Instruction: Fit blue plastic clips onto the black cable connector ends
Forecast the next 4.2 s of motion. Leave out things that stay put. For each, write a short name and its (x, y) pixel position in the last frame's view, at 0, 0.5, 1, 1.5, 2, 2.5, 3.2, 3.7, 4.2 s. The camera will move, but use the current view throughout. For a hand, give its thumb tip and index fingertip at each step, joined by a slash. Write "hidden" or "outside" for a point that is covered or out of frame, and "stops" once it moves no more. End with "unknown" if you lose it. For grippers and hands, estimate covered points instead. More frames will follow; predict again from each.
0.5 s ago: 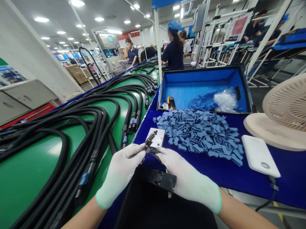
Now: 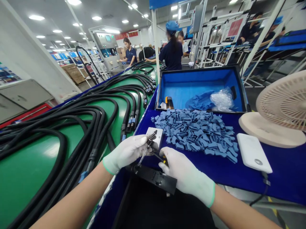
yellow-handled pliers: (162, 158) (162, 154) (171, 148) (171, 152) stops
black hose cable with connector: (154, 177) (159, 171) (159, 169) (171, 160) (171, 156) (168, 158) (159, 158) (131, 169) hidden
left hand: (147, 138)/(157, 141) (154, 141)/(156, 137) (152, 136)/(156, 134) (160, 157)/(168, 151) (160, 157)/(170, 156) (162, 162)/(166, 136) (145, 159)/(146, 160) (129, 142)/(131, 138) unknown
right hand: (163, 163)/(160, 157) (164, 160)/(164, 160) (177, 153)/(176, 151) (169, 171)/(166, 155) (168, 169)/(163, 142) (169, 169)/(161, 143) (170, 167)/(167, 154) (169, 159)/(168, 155) (185, 142)/(187, 142)

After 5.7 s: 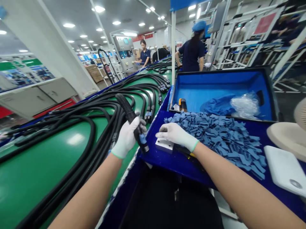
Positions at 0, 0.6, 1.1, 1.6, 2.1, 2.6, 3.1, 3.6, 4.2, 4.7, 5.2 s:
yellow-handled pliers: (185, 152) (185, 152) (185, 152) (185, 152) (190, 154) (189, 154) (176, 153) (176, 154) (178, 152) (179, 151) (181, 150)
black hose cable with connector: (139, 135) outside outside hidden hidden hidden hidden hidden hidden hidden hidden
black hose cable with connector: hidden hidden hidden (150, 182) (171, 197) (175, 180) (176, 169) (179, 169) (175, 159) (178, 160) (178, 162)
blue plastic clip: (142, 139) outside outside hidden hidden hidden hidden hidden hidden hidden hidden
left hand: (139, 119)/(142, 119) (95, 180)/(94, 172) unknown
right hand: (157, 135)/(161, 136) (159, 136)/(160, 137) (148, 155)/(145, 155) unknown

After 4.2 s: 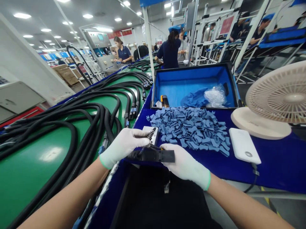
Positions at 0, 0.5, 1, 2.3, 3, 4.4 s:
yellow-handled pliers: (157, 148) (160, 146) (162, 145) (170, 148) stops
black hose cable with connector: (153, 155) (155, 156) (156, 158) (163, 151) hidden (135, 133)
left hand: (149, 141)/(151, 138) (150, 138)/(154, 133) (146, 134)/(151, 134) (158, 157)/(157, 145) unknown
right hand: (166, 159)/(168, 159) (168, 157)/(164, 158) (174, 155)/(167, 150) (163, 162)/(165, 148) (182, 140)/(181, 140) (138, 133)/(146, 134)

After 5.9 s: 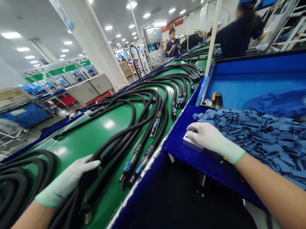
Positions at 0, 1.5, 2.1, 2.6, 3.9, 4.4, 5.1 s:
yellow-handled pliers: (224, 159) (223, 156) (206, 151) (205, 154) (252, 163) stops
black hose cable with connector: hidden (181, 166) (200, 168) (206, 172) (211, 168) (216, 174) (218, 178)
right hand: (188, 133)/(187, 134) (237, 170)/(237, 169) (225, 176)/(203, 159) (220, 169)/(211, 167) (232, 179)/(230, 162) (233, 190)/(227, 173) (232, 197)/(221, 157)

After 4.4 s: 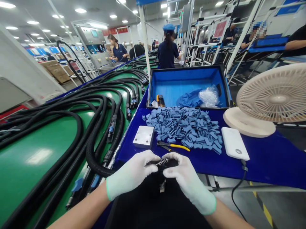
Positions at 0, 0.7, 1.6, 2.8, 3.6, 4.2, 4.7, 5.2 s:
black hose cable with connector: (160, 165) (164, 167) (128, 178) (122, 131) (121, 134) outside outside hidden
black hose cable with connector: hidden hidden hidden hidden hidden hidden outside (103, 187)
blue plastic clip: hidden hidden hidden (141, 136) (122, 131) outside outside hidden
left hand: (156, 166)/(162, 163) (156, 171)/(164, 163) (118, 154)/(121, 148) (137, 116)/(135, 117) (136, 116)/(136, 114) outside outside (77, 173)/(74, 159)
right hand: (167, 173)/(163, 161) (165, 180)/(158, 150) (146, 188)/(142, 171) (147, 139)/(145, 140) (133, 135)/(141, 134) (137, 136)/(138, 135) (132, 142)/(132, 142) (113, 204)/(101, 195)

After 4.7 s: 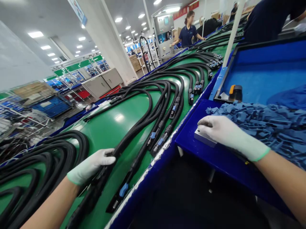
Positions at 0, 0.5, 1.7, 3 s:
yellow-handled pliers: (245, 161) (245, 161) (223, 146) (230, 151)
black hose cable with connector: (98, 184) (176, 155) (221, 162) (232, 168)
left hand: (117, 158)/(119, 152) (160, 135)/(157, 123) (206, 135)/(203, 130) (228, 127)/(230, 125)
right hand: (199, 128)/(197, 128) (183, 173)/(174, 160) (233, 166)/(211, 153) (230, 165)/(224, 152)

